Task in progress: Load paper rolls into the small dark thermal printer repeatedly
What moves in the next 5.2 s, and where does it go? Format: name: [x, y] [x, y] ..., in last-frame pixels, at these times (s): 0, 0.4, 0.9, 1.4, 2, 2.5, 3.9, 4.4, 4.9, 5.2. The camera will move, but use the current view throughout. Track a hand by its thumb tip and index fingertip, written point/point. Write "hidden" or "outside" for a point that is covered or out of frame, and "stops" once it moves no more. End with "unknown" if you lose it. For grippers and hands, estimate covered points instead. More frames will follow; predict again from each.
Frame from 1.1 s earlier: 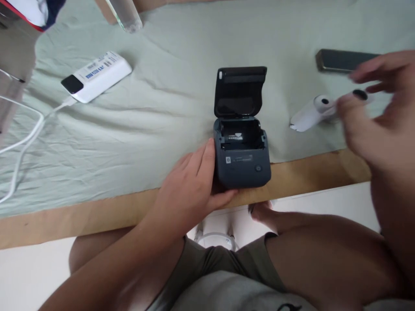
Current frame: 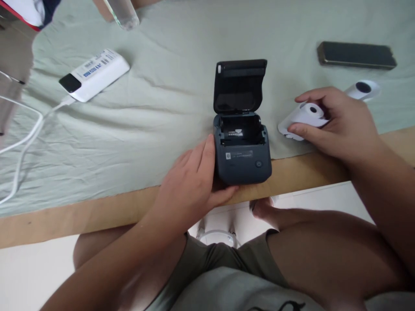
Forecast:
white paper roll with narrow core: [302, 119] [297, 112] [292, 118] [295, 107] hidden [301, 76] [245, 130] [244, 140] [243, 151] [245, 151]
left hand: [231, 179]/[218, 135] [233, 181]/[218, 135] [233, 180]/[216, 136] [230, 178]/[218, 135] [236, 184]/[215, 135] [235, 183]/[218, 136] [236, 183]/[219, 131] [233, 184]/[242, 152] [229, 182]/[239, 155] [227, 167]/[232, 144]
right hand: [282, 129]/[289, 103] [299, 117]/[289, 93] [284, 123]/[292, 102] unknown

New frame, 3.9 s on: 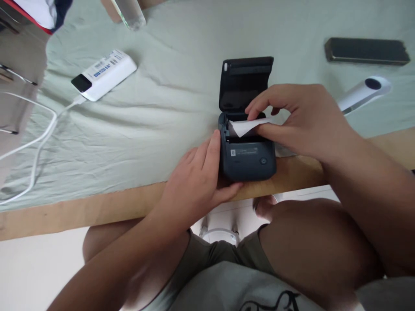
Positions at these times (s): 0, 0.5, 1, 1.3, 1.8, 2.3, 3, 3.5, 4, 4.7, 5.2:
white paper roll with narrow core: [250, 127] [249, 137] [247, 148] [250, 147] [258, 146] [259, 149] [257, 150] [259, 148] [250, 135] stops
left hand: [240, 181]/[224, 128] [237, 181]/[247, 149] [233, 179]/[243, 152] [232, 164]/[237, 141] [241, 145]/[249, 157] [240, 151]/[250, 167] [242, 152]/[255, 148] [237, 143]/[253, 155] [238, 171]/[229, 128] [238, 181]/[237, 139] [236, 180]/[225, 128]
right hand: [253, 128]/[245, 124] [264, 113]/[260, 103] [258, 114]/[247, 107] [256, 127]/[246, 108] [254, 127]/[244, 110] [252, 132]/[245, 109] [257, 128]/[245, 109] [264, 119]/[254, 111] [256, 128]/[249, 109] [255, 141]/[254, 98] [264, 113]/[267, 95]

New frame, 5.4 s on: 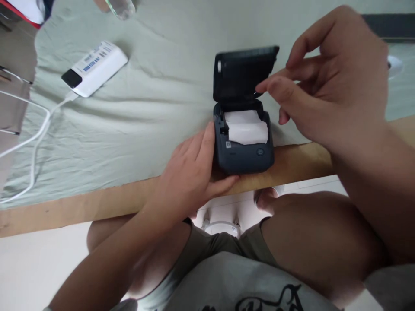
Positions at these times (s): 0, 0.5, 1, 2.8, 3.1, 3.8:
white paper roll with wide black core: [394, 67] [394, 67] hidden hidden hidden [248, 107]
white paper roll with narrow core: [245, 125] [244, 128] [338, 64] [296, 100] hidden hidden
left hand: [233, 172]/[220, 119] [235, 173]/[219, 125] stops
right hand: [259, 89]/[271, 78] [247, 125]/[244, 114] [310, 48]/[277, 86] unknown

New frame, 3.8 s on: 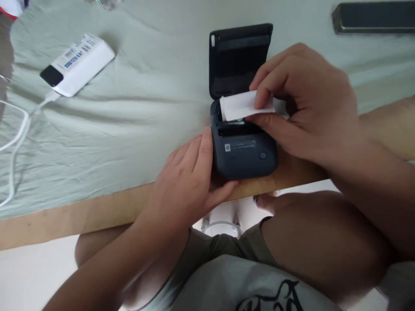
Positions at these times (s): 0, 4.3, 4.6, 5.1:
white paper roll with wide black core: [250, 105] [246, 150] stops
left hand: [233, 173]/[216, 128] [248, 178]/[214, 115] [241, 177]/[214, 124] [236, 176]/[222, 133]
right hand: [247, 108]/[255, 112] [271, 121]/[283, 117] [262, 135]/[282, 136] [256, 139]/[282, 133]

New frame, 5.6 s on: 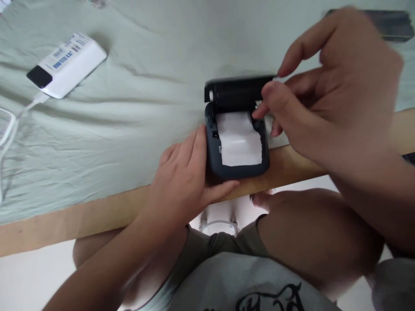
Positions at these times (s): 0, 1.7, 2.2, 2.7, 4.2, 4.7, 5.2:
white paper roll with wide black core: [237, 134] [331, 93] [338, 63] [324, 68] stops
white paper roll with narrow core: [285, 91] [285, 91] [285, 91] [274, 96] [288, 95] [235, 112] [232, 122]
right hand: [261, 95]/[268, 90] [283, 114]/[299, 104] [303, 86]/[327, 52] [267, 117]/[262, 83] [273, 118]/[286, 78] [247, 111]/[235, 116] [246, 114]/[240, 122]

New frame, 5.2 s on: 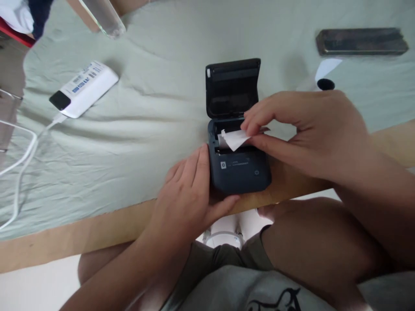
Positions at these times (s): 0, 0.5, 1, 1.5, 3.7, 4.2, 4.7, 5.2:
white paper roll with wide black core: [324, 79] [324, 79] [324, 79] [324, 79] [324, 79] [324, 79] [324, 79] [275, 93]
white paper roll with narrow core: [233, 139] [239, 151] [241, 165] [242, 163] [241, 144] [305, 108] [354, 74] [345, 84]
left hand: [240, 192]/[213, 140] [228, 188]/[235, 165] [229, 189]/[234, 171] [239, 189]/[211, 134] [244, 194]/[215, 141] [238, 189]/[212, 140] [232, 187]/[210, 140] [235, 187]/[208, 142]
right hand: [246, 133]/[241, 139] [267, 116]/[263, 100] [247, 126]/[242, 111] [239, 136]/[232, 116] [234, 143]/[230, 132] [275, 110]/[277, 97] [310, 99]/[335, 52] [270, 111]/[263, 83]

